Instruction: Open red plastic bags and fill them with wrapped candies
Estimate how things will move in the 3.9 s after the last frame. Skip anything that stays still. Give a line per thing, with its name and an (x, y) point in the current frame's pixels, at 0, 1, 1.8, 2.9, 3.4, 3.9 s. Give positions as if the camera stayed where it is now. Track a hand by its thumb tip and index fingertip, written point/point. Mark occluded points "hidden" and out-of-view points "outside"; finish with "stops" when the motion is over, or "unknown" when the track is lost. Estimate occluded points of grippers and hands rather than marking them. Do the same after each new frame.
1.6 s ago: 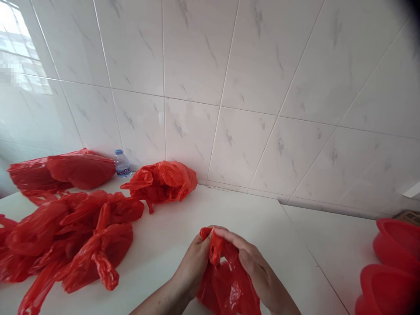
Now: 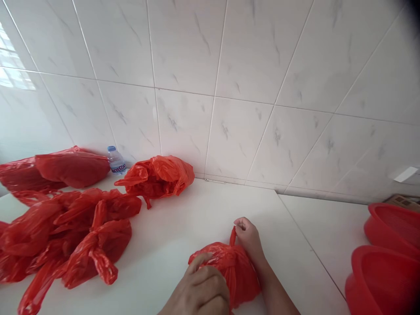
red plastic bag: (228, 271) (211, 267) (31, 282) outside stops
large red bag of spare bags: (159, 177) (159, 177) (159, 177) (165, 177) (168, 179) hidden
right hand: (237, 227)/(236, 225) (217, 247)/(215, 240) (218, 242)/(217, 240) (219, 240)/(217, 241) unknown

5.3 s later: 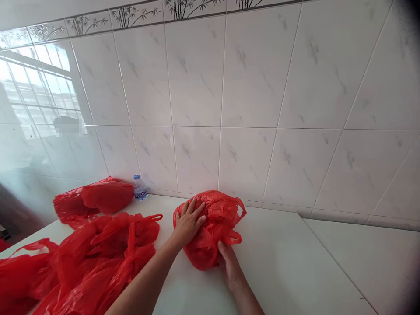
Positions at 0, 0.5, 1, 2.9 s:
large red bag of spare bags: (209, 227) (208, 226) (205, 211) (196, 215)
red plastic bag: hidden hidden (282, 234) (279, 255)
left hand: (205, 216)/(205, 204) (201, 218)/(201, 202) (195, 209)/(190, 192) (282, 306)/(263, 255)
right hand: (221, 239)/(214, 229) (219, 250)/(219, 248) (279, 245)/(288, 232) unknown

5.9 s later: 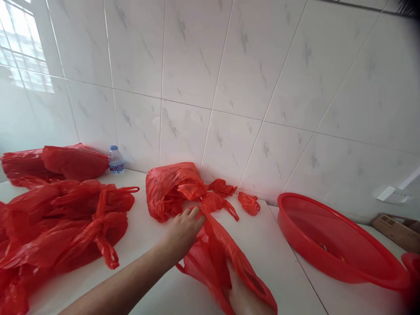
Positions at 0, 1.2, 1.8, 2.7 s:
red plastic bag: (220, 261) (219, 267) (219, 266) (226, 267)
left hand: (195, 239)/(205, 225) (198, 237)/(198, 236) (189, 226)/(190, 219) (225, 299)/(226, 288)

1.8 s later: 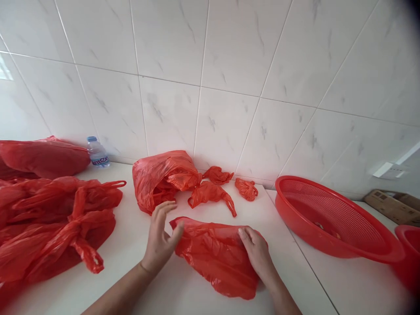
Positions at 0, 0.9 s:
left hand: (181, 219)/(182, 212) (222, 293)/(224, 280)
right hand: (242, 228)/(243, 242) (216, 252)/(215, 247)

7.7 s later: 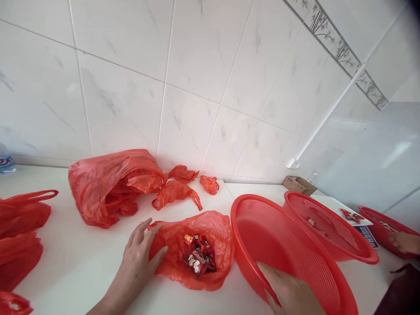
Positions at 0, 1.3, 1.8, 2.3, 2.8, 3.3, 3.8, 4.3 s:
red plastic bag: (192, 250) (201, 229) (184, 269) (199, 269) (196, 263) (195, 260) (193, 262) (193, 264)
red plastic basket: (289, 258) (266, 201) stops
left hand: (162, 244)/(161, 226) (135, 189)/(136, 193) (172, 207)/(171, 208) (203, 237)/(209, 221) (186, 213)/(183, 224) (186, 221)/(184, 226) (168, 240)/(166, 246) (174, 244)/(171, 252)
right hand: (267, 285)/(248, 264) (260, 182)/(254, 184) (222, 201)/(207, 196) (202, 206)/(201, 227) (202, 220)/(190, 221) (200, 217)/(189, 206) (207, 208)/(198, 204) (200, 228)/(190, 216)

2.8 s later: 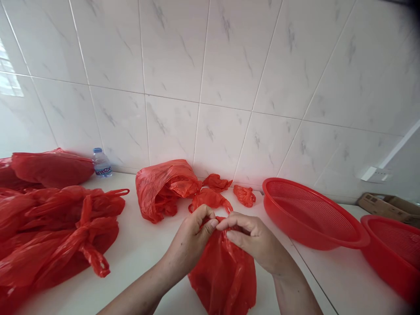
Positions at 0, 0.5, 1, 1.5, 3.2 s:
red plastic bag: (224, 273) (224, 271) (223, 272) (223, 275) (119, 222)
left hand: (215, 218)/(212, 228) (216, 227)/(214, 231) (199, 242)/(197, 246) (205, 248)/(201, 255) (88, 212)/(108, 204)
right hand: (231, 228)/(219, 227) (230, 225)/(219, 212) (237, 217)/(229, 212) (231, 238)/(221, 223) (245, 229)/(245, 227)

